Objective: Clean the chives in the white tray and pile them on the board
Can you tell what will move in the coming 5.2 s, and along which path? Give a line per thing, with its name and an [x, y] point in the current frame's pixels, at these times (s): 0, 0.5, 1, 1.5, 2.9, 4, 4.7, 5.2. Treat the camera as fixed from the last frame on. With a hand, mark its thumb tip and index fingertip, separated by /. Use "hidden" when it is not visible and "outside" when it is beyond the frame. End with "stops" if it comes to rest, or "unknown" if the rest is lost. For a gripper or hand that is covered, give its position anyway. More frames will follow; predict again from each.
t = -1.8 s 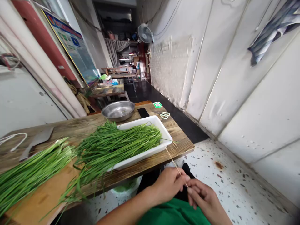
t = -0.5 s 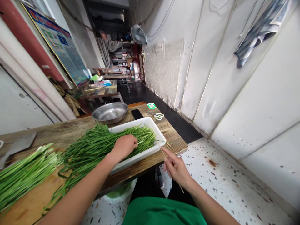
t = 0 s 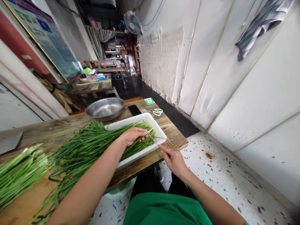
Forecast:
small bunch of green chives: [117, 149] [119, 147] [119, 147] [119, 147] [118, 148] [125, 158] stops
left hand: [149, 133]/[149, 133] [149, 132]/[150, 134] [149, 132]/[149, 134] [148, 133]/[149, 134] [149, 136]/[150, 139] [144, 136]/[142, 136] [146, 129]/[146, 131] [146, 130]/[146, 132]
right hand: [164, 152]/[159, 145] [164, 151]/[159, 145] [163, 153]/[158, 146] [163, 154]/[158, 146] [159, 150]/[154, 149] [160, 148]/[158, 153] stops

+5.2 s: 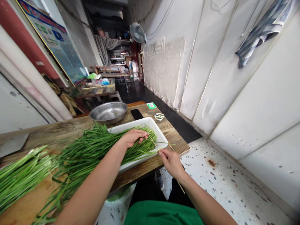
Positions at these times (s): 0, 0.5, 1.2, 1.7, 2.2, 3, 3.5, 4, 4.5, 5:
left hand: [148, 134]/[148, 136] [148, 134]/[148, 136] [148, 134]/[148, 136] [149, 136]/[148, 137] [152, 138]/[151, 141] [143, 138]/[143, 140] [144, 135]/[143, 134] unknown

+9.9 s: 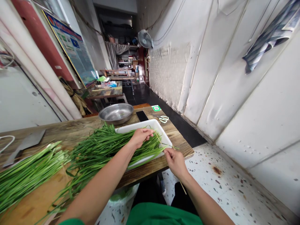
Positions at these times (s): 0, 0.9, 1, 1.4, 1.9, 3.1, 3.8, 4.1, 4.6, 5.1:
left hand: [154, 132]/[154, 134] [154, 131]/[154, 134] [154, 132]/[154, 134] [155, 132]/[154, 135] [155, 133]/[154, 136] [145, 143]/[144, 144] [153, 135]/[152, 134] [152, 133]/[151, 134] stops

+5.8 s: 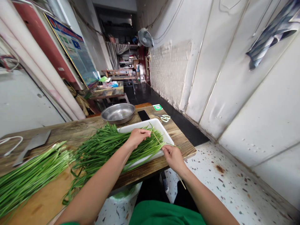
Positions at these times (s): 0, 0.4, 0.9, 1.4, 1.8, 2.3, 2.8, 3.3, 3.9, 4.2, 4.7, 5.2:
thin bamboo skewer: [168, 156] [163, 150] [167, 154] [177, 174] [177, 168] [176, 162] [173, 152] stops
small bunch of green chives: [134, 157] [130, 160] [134, 158] [141, 167] [145, 164] [147, 161] [148, 155] stops
left hand: [151, 133]/[152, 134] [154, 140]/[155, 140] [156, 141]/[156, 143] [139, 124]/[140, 124] [161, 136]/[158, 138] [160, 131]/[160, 132] [158, 128]/[157, 129] stops
right hand: [164, 149]/[164, 156] [159, 142]/[159, 149] [162, 145]/[159, 151] [170, 157]/[166, 160] [171, 154]/[168, 157] [171, 149]/[168, 155] [169, 144]/[169, 152] [169, 145]/[171, 153] [168, 145]/[169, 153] stops

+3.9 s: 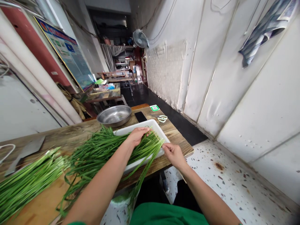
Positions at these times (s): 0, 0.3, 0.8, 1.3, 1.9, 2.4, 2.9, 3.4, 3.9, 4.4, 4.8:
thin bamboo skewer: [168, 153] [168, 153] [168, 153] [168, 153] [168, 154] [168, 154] [167, 153] [167, 154] [172, 165] [173, 164] [169, 152]
left hand: [152, 129]/[152, 131] [152, 130]/[152, 131] [152, 130]/[152, 131] [151, 130]/[152, 131] [151, 130]/[152, 131] [151, 131]/[152, 131] [154, 134]/[154, 134] [152, 137]/[154, 135] [152, 142]/[152, 143] [151, 143]/[150, 143] [152, 132]/[151, 134]
right hand: [164, 147]/[165, 154] [163, 147]/[165, 155] [163, 146]/[164, 154] [163, 147]/[164, 155] [163, 147]/[166, 155] [163, 147]/[166, 155] [162, 146]/[163, 154] [163, 146]/[161, 151] [167, 154]/[163, 155] [166, 153]/[164, 157] [165, 147]/[166, 155]

